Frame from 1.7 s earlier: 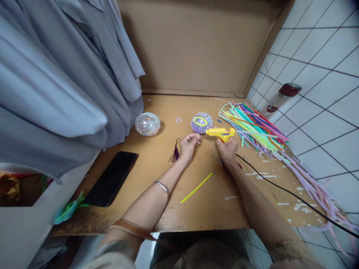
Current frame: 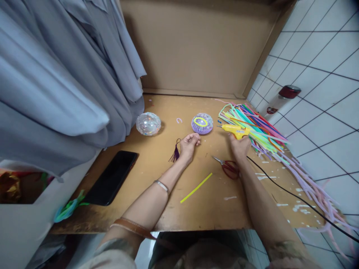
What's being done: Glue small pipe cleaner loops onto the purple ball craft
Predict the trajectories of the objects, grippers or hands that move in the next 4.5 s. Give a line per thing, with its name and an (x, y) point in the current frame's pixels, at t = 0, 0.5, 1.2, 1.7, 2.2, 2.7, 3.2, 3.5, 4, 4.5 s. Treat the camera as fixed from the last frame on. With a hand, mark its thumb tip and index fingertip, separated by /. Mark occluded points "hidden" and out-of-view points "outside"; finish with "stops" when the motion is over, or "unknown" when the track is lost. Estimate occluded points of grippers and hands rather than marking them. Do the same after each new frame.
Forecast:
yellow hot glue gun: (236, 131) (232, 139) (236, 142) stops
small pale pipe cleaner loop: (199, 134) (198, 134) (206, 138) (204, 136) (202, 131) (200, 131) stops
left hand: (201, 134)/(198, 136) (202, 135)/(198, 137) (207, 138)/(204, 140) (207, 135)/(203, 137) (206, 130)/(203, 133) (203, 130)/(201, 133) stops
right hand: (229, 134)/(234, 136) (228, 142)/(236, 142) (208, 139)/(208, 140) (220, 119)/(219, 123) (207, 112)/(204, 108) (205, 115)/(204, 111) stops

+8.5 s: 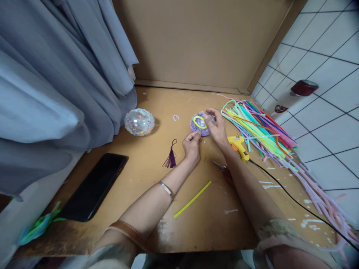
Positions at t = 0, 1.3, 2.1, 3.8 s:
left hand: (202, 130)/(200, 134) (193, 130)/(193, 134) (192, 129)/(186, 123) (204, 135)/(191, 119)
right hand: (204, 116)/(205, 112) (206, 117)/(206, 111) (208, 117)/(207, 112) (207, 124)/(209, 113)

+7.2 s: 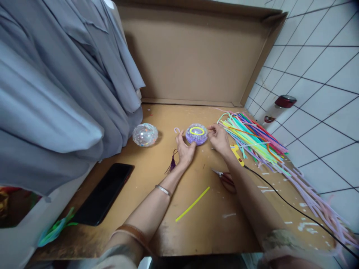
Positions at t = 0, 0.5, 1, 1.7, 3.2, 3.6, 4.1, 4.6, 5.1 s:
small pale pipe cleaner loop: hidden hidden hidden hidden (203, 156) (207, 158) (207, 158) (211, 160) (211, 159)
left hand: (193, 143)/(184, 131) (190, 145)/(183, 134) (195, 155)/(197, 158) (203, 157)/(202, 157) (207, 160)/(200, 145) (208, 164)/(207, 149) (209, 162)/(206, 154) (214, 163)/(210, 163) (214, 163)/(209, 163)
right hand: (210, 134)/(206, 130) (215, 155)/(210, 154) (206, 166)/(203, 164) (212, 160)/(209, 162) (213, 159)/(211, 162) (210, 161)/(208, 160) (214, 159)/(213, 161) stops

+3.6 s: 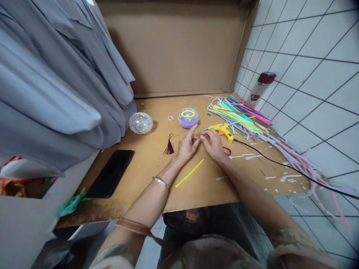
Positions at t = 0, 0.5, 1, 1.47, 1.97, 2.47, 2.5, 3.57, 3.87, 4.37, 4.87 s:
yellow hot glue gun: (223, 130) (223, 130) (223, 130) (223, 130) (223, 130) (223, 130) (223, 130) (223, 130) (223, 130) (220, 127) (216, 119)
small pale pipe cleaner loop: (200, 135) (199, 135) (203, 136) (202, 135) (198, 133) (197, 134) (197, 134) (191, 129) stops
left hand: (201, 140)/(198, 127) (201, 138)/(198, 132) (205, 136)/(203, 138) (205, 136)/(202, 139) (201, 134)/(198, 138) (200, 134)/(197, 137) (200, 133)/(197, 137) (194, 126)/(192, 129) stops
right hand: (202, 137)/(200, 137) (205, 134)/(205, 136) (203, 134)/(204, 136) (204, 134)/(203, 136) (204, 134)/(203, 137) (198, 139)/(198, 143) (197, 140)/(196, 145) (227, 224)/(222, 222) (222, 148)/(224, 146) (219, 131)/(227, 130) (212, 127)/(218, 124)

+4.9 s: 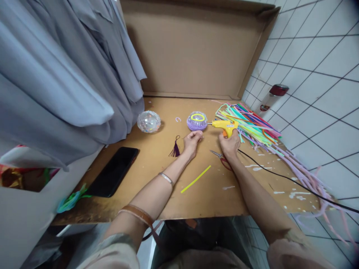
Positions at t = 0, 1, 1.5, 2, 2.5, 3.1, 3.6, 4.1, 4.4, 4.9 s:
yellow hot glue gun: (225, 126) (221, 130) (220, 130) (222, 130) (237, 127) (228, 133) (225, 135) (220, 134) stops
small pale pipe cleaner loop: (201, 132) (199, 133) (199, 133) (200, 133) (199, 133) (198, 132) (193, 129) (187, 125) (191, 126) hidden
left hand: (204, 132)/(200, 134) (200, 135)/(199, 135) (200, 136)/(200, 135) (200, 135)/(200, 134) (201, 132)/(199, 135) (199, 132)/(198, 134) (193, 130)/(193, 130) (188, 124)/(188, 126) (192, 126)/(192, 127) unknown
right hand: (221, 134)/(226, 132) (220, 137)/(224, 132) (220, 137)/(224, 132) (220, 137)/(225, 132) (230, 133)/(236, 133) (224, 138)/(231, 136) (223, 139)/(230, 136) (227, 134)/(229, 131) (220, 124)/(218, 120) (201, 108)/(201, 106)

